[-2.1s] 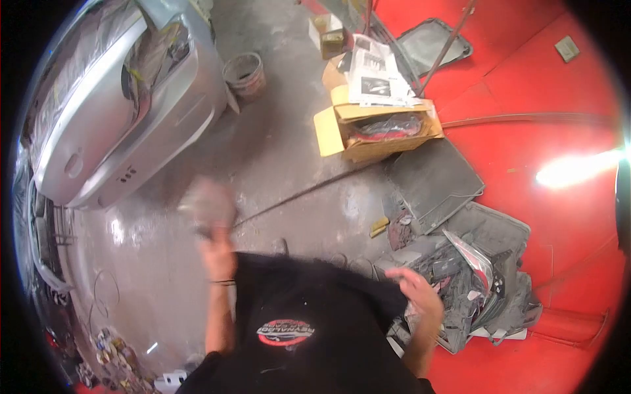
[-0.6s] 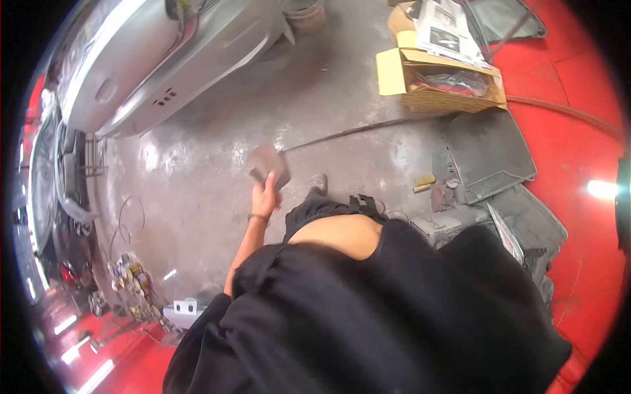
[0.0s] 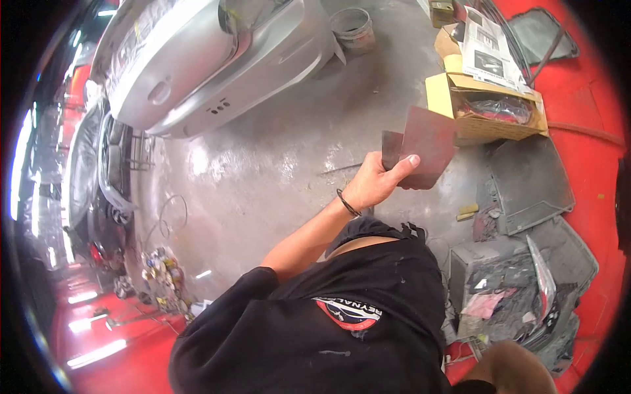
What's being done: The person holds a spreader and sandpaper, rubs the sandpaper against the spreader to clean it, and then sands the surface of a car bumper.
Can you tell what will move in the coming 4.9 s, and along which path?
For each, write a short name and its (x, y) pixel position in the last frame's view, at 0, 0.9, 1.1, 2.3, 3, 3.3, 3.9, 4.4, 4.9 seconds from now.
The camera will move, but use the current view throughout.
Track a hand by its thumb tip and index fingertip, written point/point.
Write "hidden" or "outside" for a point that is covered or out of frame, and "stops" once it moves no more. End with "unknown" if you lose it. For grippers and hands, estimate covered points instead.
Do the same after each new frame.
flat metal spreader (grey sheet): (428, 145) (406, 160) (408, 155) (408, 150) (445, 180) (514, 176) (459, 202) (477, 217) (536, 164)
flat metal spreader (dark sheet): (392, 150) (379, 170) (379, 164) (378, 161) (401, 174) (415, 177) (420, 195) (446, 214) (378, 203)
left hand: (415, 158)/(417, 164) (396, 176)/(395, 179) (393, 169)/(394, 173) (400, 167)/(403, 168) (424, 197)/(424, 186) (419, 183)/(421, 174) (436, 221)/(439, 194) (449, 219)/(445, 190) (376, 204)/(369, 189)
right hand: (537, 253)/(538, 229) (496, 257)/(503, 236) (498, 257)/(505, 235) (498, 258)/(513, 230) (478, 183)/(481, 155) (527, 170)/(521, 160) (438, 204)/(451, 192) (486, 211)/(474, 194) (544, 165)/(538, 154)

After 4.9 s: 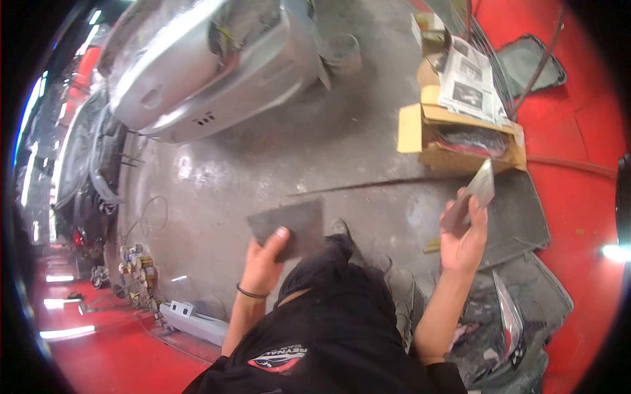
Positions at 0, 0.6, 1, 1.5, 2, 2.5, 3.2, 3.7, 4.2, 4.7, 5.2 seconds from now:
flat metal spreader (grey sheet): (470, 200) (482, 174) (504, 133) (513, 128) (380, 127) (282, 161) (349, 85) (303, 117) (269, 141) (283, 159) (231, 131)
flat metal spreader (dark sheet): (289, 229) (248, 133) (291, 118) (331, 132) (333, 136) (276, 177) (290, 126) (288, 152) (234, 193) (259, 192) (246, 170)
left hand: (283, 229)/(286, 215) (237, 137)/(245, 133) (284, 121)/(284, 119) (333, 132)/(321, 132) (344, 143)/(332, 123) (297, 186)/(297, 169) (295, 129)/(291, 125) (307, 146)/(296, 118) (231, 198)/(231, 180) (264, 199)/(262, 175) (239, 165)/(251, 162)
right hand: (479, 202)/(475, 189) (490, 167)/(489, 159) (514, 125)/(508, 123) (521, 121)/(513, 120) (371, 123)/(372, 115) (272, 174)/(277, 163) (338, 74)/(333, 84) (288, 136)/(295, 120) (263, 131)/(256, 140) (270, 168)/(279, 149) (233, 122)/(236, 115)

